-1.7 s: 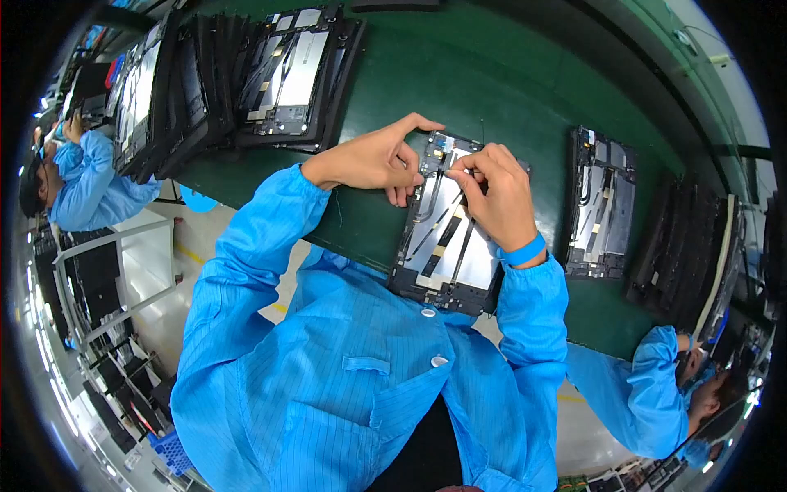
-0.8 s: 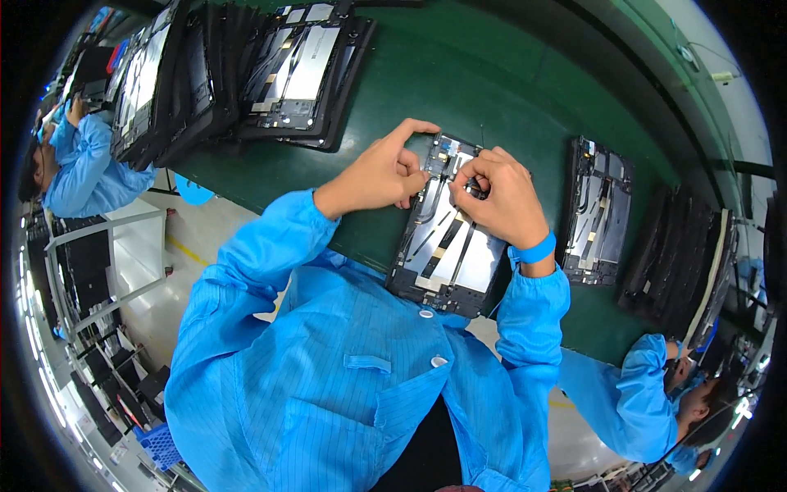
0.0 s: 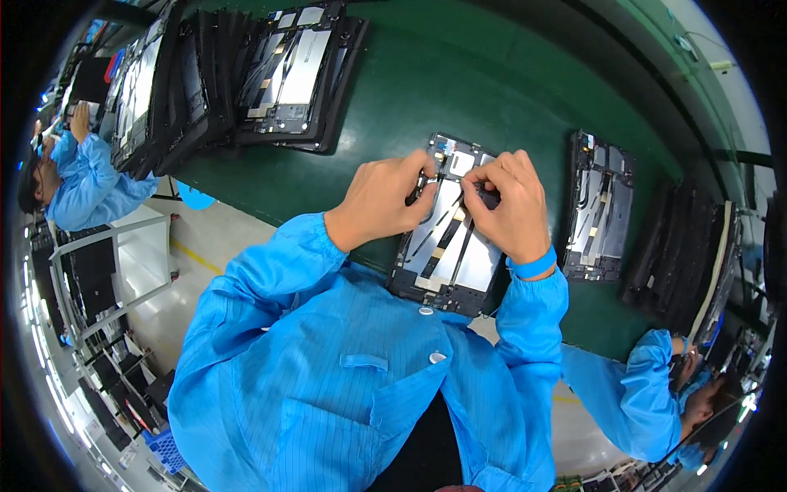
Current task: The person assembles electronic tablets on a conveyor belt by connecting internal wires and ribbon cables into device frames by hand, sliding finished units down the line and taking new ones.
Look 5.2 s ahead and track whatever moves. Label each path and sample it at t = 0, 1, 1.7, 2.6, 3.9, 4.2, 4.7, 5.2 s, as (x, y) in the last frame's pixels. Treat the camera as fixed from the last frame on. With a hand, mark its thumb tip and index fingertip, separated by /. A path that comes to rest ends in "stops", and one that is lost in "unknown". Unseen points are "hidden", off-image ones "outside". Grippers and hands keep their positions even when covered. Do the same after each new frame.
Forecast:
thin black wire: (450, 177) (502, 199) (513, 204) (512, 203) (512, 201) (502, 189) hidden hidden
left hand: (431, 188)/(426, 173) (454, 230)/(480, 222) (468, 228)/(501, 204) (472, 230)/(499, 199) (474, 230)/(497, 203) (475, 229)/(497, 202) (479, 225)/(496, 203) (475, 220)/(502, 202)
right hand: (471, 184)/(476, 182) (507, 199)/(516, 212) (513, 203)/(521, 218) (514, 205)/(522, 219) (513, 199)/(520, 208) (507, 187)/(517, 185) (498, 177)/(504, 168) (511, 199)/(515, 163)

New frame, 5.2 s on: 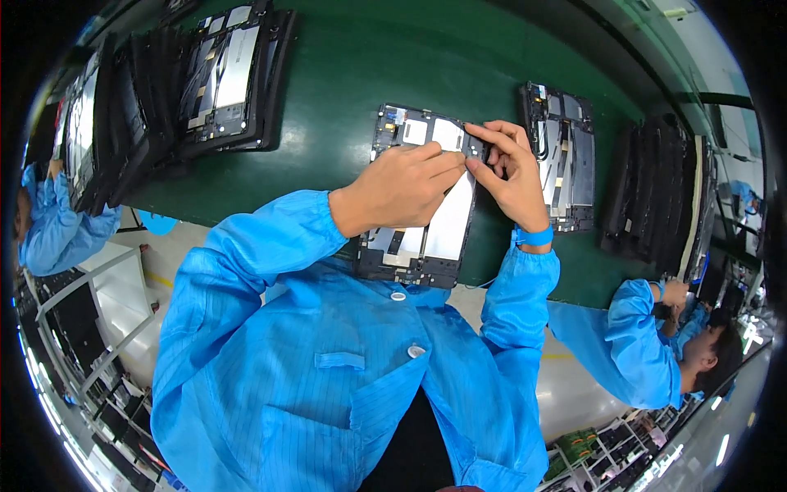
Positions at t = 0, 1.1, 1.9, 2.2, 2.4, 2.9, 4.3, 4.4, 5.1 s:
thin black wire: hidden hidden hidden hidden hidden hidden (425, 157) (426, 159) (450, 158)
left hand: (433, 190)/(458, 168) (346, 204)/(368, 196) (345, 230)/(365, 225) (351, 231)/(365, 222) (350, 227)/(365, 217) (355, 193)/(371, 185) (385, 159)/(383, 152) (387, 161)/(386, 154) (415, 172)/(425, 160)
right hand: (467, 164)/(467, 126) (424, 202)/(421, 186) (419, 193)/(413, 188) (402, 180)/(403, 177) (400, 174)/(403, 170) (402, 164)/(401, 159) (459, 164)/(457, 163) (461, 167)/(461, 165) (468, 156)/(481, 148)

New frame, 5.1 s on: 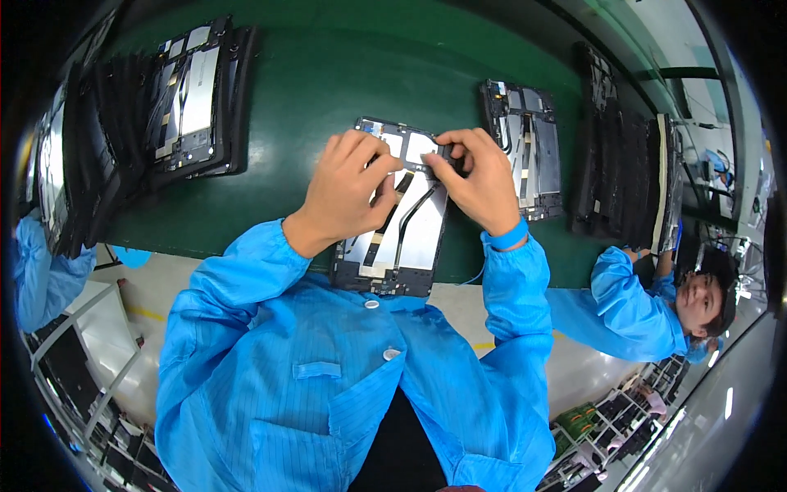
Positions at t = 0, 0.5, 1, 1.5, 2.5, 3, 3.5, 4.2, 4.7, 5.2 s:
thin black wire: (416, 162) (430, 176) (400, 168) (381, 162) (371, 158) (370, 162) (381, 170) (378, 165) (373, 165) (370, 165)
left hand: (382, 180)/(392, 168) (381, 187)/(399, 177) (325, 184)/(343, 175) (338, 177)/(355, 164) (348, 167)/(343, 162) (351, 170)/(346, 161) (352, 177)/(345, 175) (344, 167)/(339, 162) (350, 171)/(345, 167) (347, 171)/(342, 168)
right hand: (433, 159)/(446, 149) (455, 170)/(461, 174) (441, 145)/(444, 151) (397, 177)/(399, 161) (380, 164)/(389, 162) (380, 171)/(385, 168) (384, 176)/(392, 172) (383, 173)/(389, 166) stops

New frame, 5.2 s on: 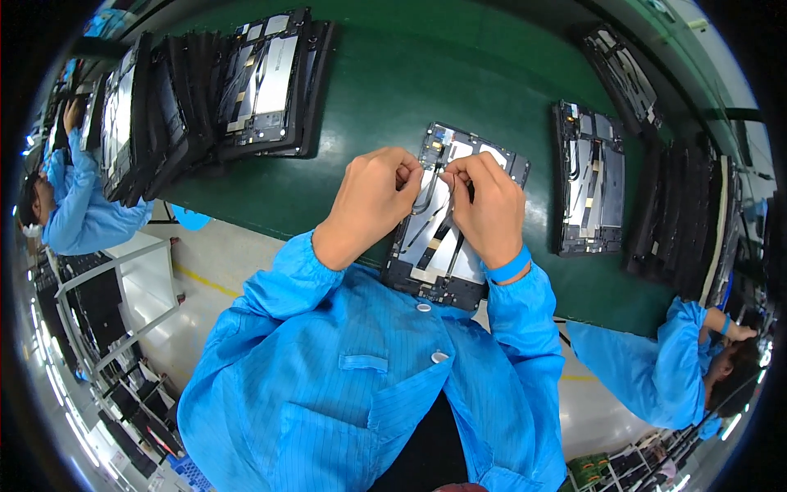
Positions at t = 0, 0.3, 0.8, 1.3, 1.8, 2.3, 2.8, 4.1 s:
left hand: (416, 173)/(411, 169) (412, 175)/(411, 170) (412, 179)/(407, 173) (419, 178)/(410, 169) (423, 176)/(412, 167) (423, 172)/(416, 165) (421, 176)/(416, 173) (408, 212)/(433, 197)
right hand: (453, 177)/(455, 175) (454, 176)/(452, 177) (451, 179)/(451, 177) (443, 178)/(445, 175) (436, 168)/(437, 166) (448, 169)/(444, 160) (441, 167)/(445, 162) (441, 167)/(441, 160)

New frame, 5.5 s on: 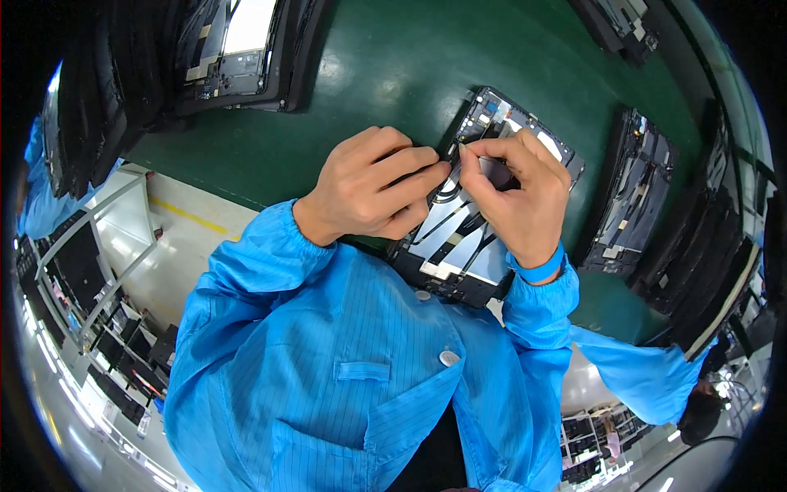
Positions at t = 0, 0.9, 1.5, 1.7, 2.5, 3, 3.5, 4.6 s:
thin black wire: (460, 145) (462, 147) (512, 152) (514, 151) (519, 153) (514, 154) (508, 155) hidden
left hand: (410, 186)/(445, 166) (407, 193)/(431, 178) (405, 162)/(440, 158) (406, 165)/(441, 159) (401, 168)/(438, 159) (404, 163)/(443, 157) (406, 164)/(440, 156) (401, 158)/(439, 155)
right hand: (467, 158)/(477, 151) (482, 161)/(477, 145) (472, 153)/(486, 112) (475, 156)/(487, 113) (474, 156)/(477, 122) (472, 161)/(477, 123) (470, 162)/(469, 152) (487, 168)/(508, 172)

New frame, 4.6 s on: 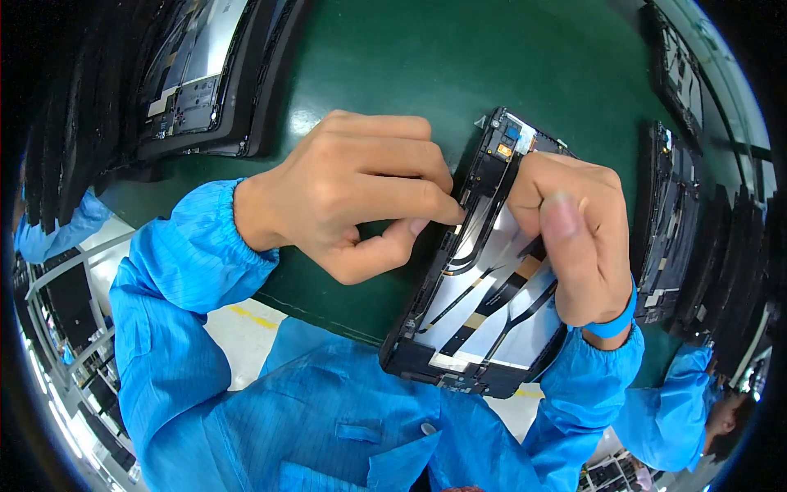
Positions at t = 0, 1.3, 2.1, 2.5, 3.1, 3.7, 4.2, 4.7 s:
open tablet frame with ribbon cables: (494, 258) (490, 259) (491, 259) (490, 257) (493, 255) (508, 254) stops
thin black wire: hidden (538, 171) (530, 157) (526, 154) (518, 153) (505, 149) stops
right hand: (521, 213)/(540, 221) (473, 170)/(506, 186) (461, 156)/(497, 163) (462, 153)/(499, 155) (459, 148)/(497, 154) (459, 145)/(500, 158) stops

